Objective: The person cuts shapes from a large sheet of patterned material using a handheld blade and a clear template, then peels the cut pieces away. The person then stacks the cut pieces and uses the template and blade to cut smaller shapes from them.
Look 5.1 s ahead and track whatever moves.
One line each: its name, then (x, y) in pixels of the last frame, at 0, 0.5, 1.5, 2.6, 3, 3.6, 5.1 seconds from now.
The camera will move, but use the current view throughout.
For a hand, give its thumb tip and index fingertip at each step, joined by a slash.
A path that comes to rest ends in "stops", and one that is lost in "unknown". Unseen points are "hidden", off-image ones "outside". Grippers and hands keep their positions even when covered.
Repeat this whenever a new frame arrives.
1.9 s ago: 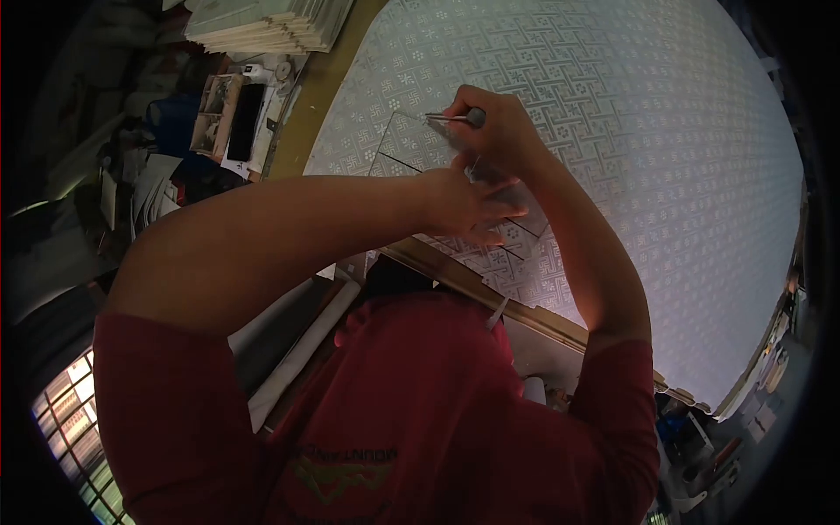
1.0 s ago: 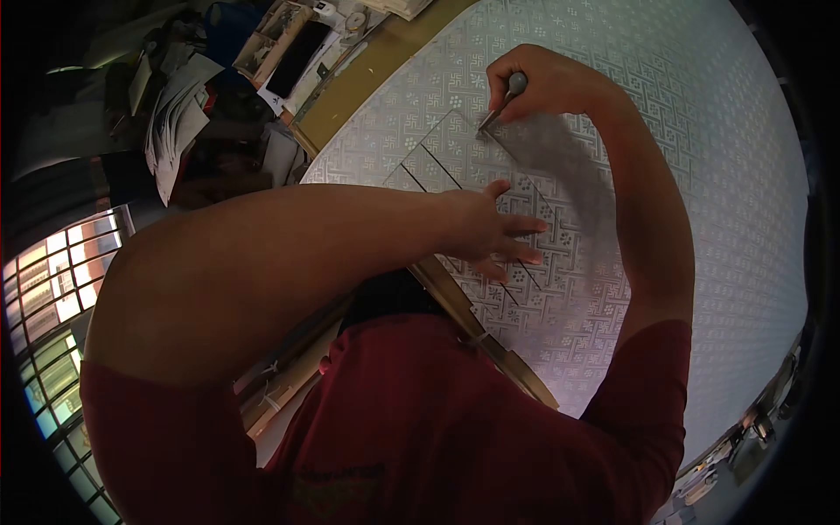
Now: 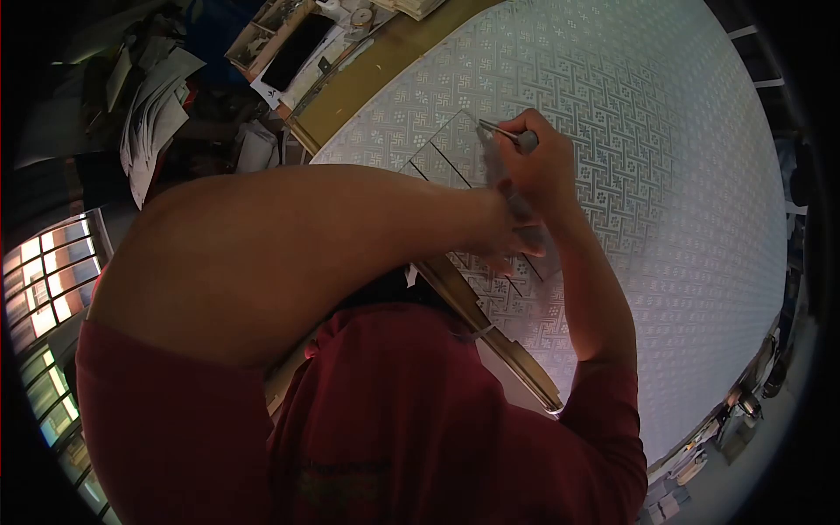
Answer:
metal craft knife with grey handle: (511, 134) (496, 120) (410, 113) (479, 350) (475, 337) (498, 365) (519, 374)
clear template with black lines: (486, 199) (485, 199) (483, 202) (490, 217) (493, 219) (494, 225) (489, 219)
left hand: (506, 278)/(535, 256) (505, 277)/(536, 253) (491, 261)/(519, 271) (435, 197)/(503, 273) (436, 196)/(506, 272) (437, 196)/(494, 201) (389, 171)/(391, 161)
right hand: (500, 134)/(505, 127) (483, 120)/(492, 113) (411, 137)/(401, 128) (477, 340)/(487, 333) (469, 331)/(473, 322) (486, 360)/(487, 353) (504, 356)/(511, 355)

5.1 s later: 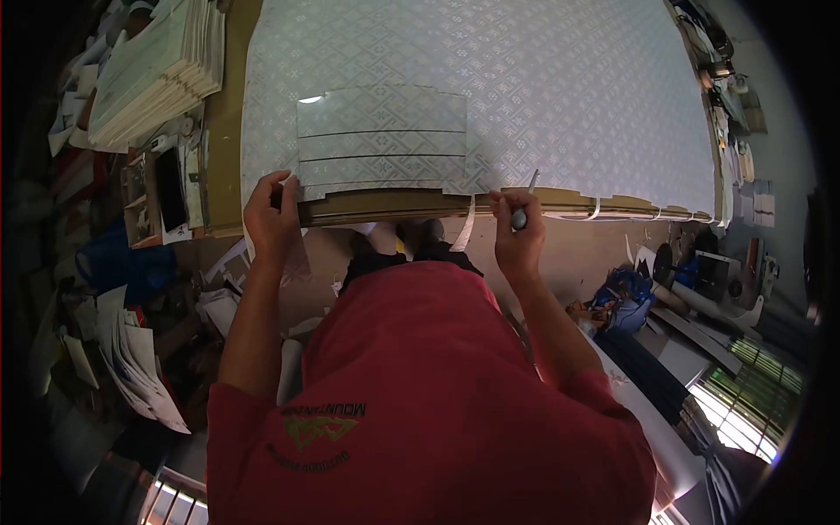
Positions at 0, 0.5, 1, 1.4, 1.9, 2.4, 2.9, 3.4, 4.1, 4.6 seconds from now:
metal craft knife with grey handle: (526, 201) (418, 146) (566, 130) (578, 144) (561, 138) (575, 142) (524, 161) (522, 195) (609, 193) (608, 129)
clear template with black lines: (382, 138) (382, 137) (527, 104) (560, 104) (558, 106) (558, 106) (558, 106) (558, 106) (558, 106) (542, 114)
cut piece of white patterned material: hidden hidden (372, 136) (372, 136) (372, 136) (372, 136) (395, 140) hidden hidden hidden
left hand: (292, 182)/(287, 175) (296, 183)/(291, 175) (312, 183)/(287, 163) (331, 160)/(304, 150) (350, 155)/(311, 142) (331, 141)/(291, 133) (335, 141)/(326, 147) (415, 196)/(419, 158) (621, 419)/(608, 403) (519, 150)/(513, 109)
right hand: (501, 203)/(504, 196) (399, 190)/(401, 164) (539, 139)/(554, 122) (553, 147)/(566, 134) (539, 150)/(550, 135) (554, 151)/(561, 136) (504, 180)/(508, 164) (501, 216)/(504, 201) (587, 195)/(596, 182) (584, 147)/(599, 129)

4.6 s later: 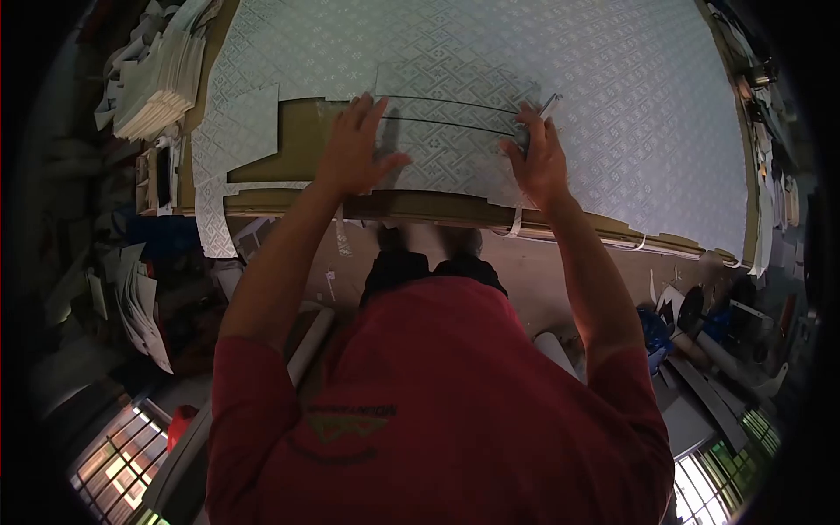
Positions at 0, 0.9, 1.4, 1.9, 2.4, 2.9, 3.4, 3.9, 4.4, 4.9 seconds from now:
metal craft knife with grey handle: (539, 118) (538, 170) (536, 171) (534, 172) (534, 172) (538, 173) (538, 174) (530, 174) (535, 170) (529, 173)
clear template with black lines: (453, 108) (438, 143) stops
right hand: (506, 144)/(523, 118) (499, 192)/(518, 168) unknown

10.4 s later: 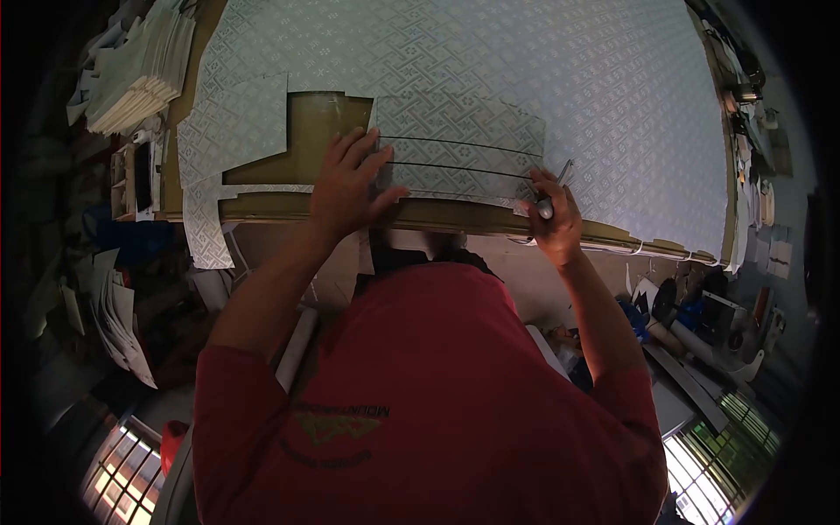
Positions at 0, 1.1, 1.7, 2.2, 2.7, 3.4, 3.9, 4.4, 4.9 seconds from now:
left hand: (400, 190)/(387, 150) (392, 174)/(397, 145) (413, 175)/(497, 165) (409, 171)/(495, 164) (405, 170)/(498, 168) (399, 190)/(395, 153) stops

